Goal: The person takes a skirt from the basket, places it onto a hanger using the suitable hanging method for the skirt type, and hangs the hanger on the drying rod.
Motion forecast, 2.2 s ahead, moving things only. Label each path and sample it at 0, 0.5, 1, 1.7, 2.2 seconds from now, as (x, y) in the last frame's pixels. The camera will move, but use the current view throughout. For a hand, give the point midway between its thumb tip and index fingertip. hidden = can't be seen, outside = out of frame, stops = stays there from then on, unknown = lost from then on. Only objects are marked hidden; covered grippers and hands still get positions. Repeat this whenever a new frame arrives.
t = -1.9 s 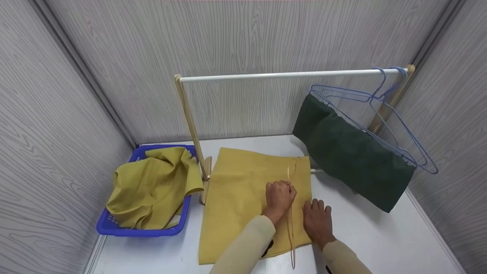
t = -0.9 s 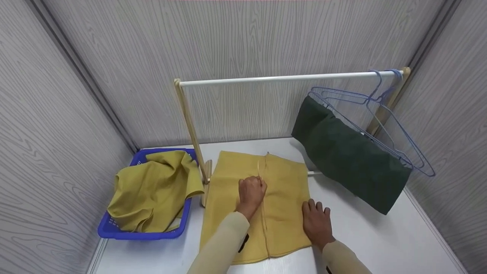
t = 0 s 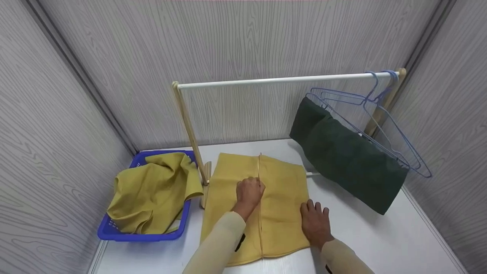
golden yellow skirt: (257, 207) (262, 206) (262, 205) (290, 173) (309, 157)
pink wire hanger: (259, 202) (265, 197) (277, 177) (300, 132) (326, 113)
left hand: (255, 182) (259, 175) (239, 180) (188, 195) (185, 202)
right hand: (300, 208) (261, 209) (277, 190) (307, 154) (332, 133)

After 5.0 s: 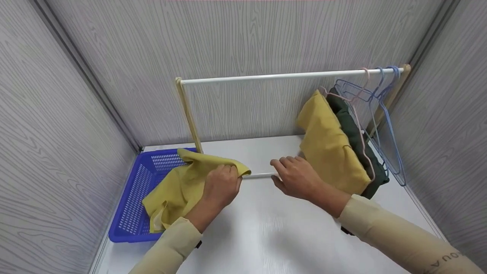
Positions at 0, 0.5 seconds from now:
left hand: (232, 172) (239, 182)
right hand: (270, 167) (253, 172)

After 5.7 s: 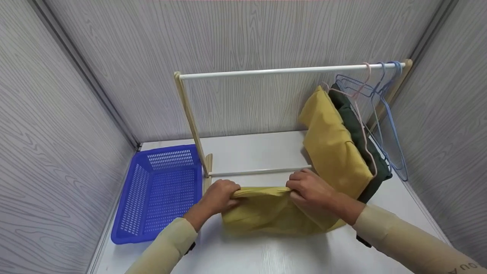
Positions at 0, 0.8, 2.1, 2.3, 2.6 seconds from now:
olive mustard skirt: (274, 209) (277, 209) (266, 195) (268, 191) (273, 176)
left hand: (238, 194) (260, 178) (256, 163) (251, 164) (227, 152)
right hand: (288, 187) (267, 176) (275, 154) (287, 143) (306, 131)

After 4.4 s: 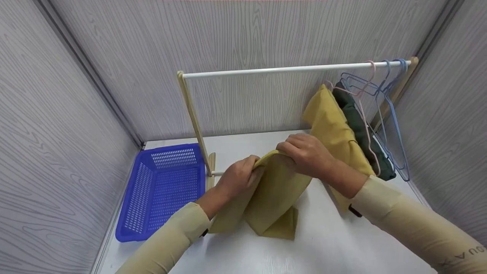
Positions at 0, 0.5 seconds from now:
olive mustard skirt: (268, 194) (286, 176)
left hand: (256, 161) (219, 163)
right hand: (275, 147) (304, 125)

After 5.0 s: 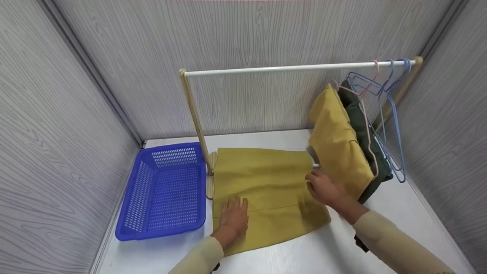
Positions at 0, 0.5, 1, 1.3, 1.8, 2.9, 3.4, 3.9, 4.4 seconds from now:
blue wire hanger with hooks: (393, 105) (393, 105) (395, 106) (398, 106) (399, 122) (344, 207) (305, 218) (280, 184) (306, 172)
left hand: (243, 204) (211, 192) (197, 203) (195, 197) (223, 196) (264, 227) (264, 229) (269, 229) (300, 222)
right hand: (305, 178) (355, 136) (394, 128) (400, 128) (397, 146) (341, 226) (309, 235) (285, 200) (305, 179)

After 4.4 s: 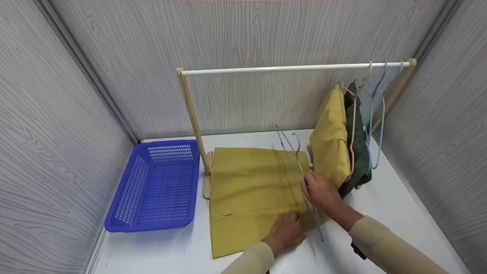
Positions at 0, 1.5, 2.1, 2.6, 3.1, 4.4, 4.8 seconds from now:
olive mustard skirt: (260, 198) (244, 189) (252, 195) (252, 198) (261, 201) stops
blue wire hanger with hooks: (302, 171) (316, 166) (303, 181) (294, 186) (290, 193) (270, 197) (264, 194)
left hand: (296, 222) (245, 188) (284, 201) (293, 208) (279, 197) (267, 172) (262, 170)
right hand: (301, 179) (317, 174) (302, 181) (291, 186) (289, 198) (293, 196) (287, 195)

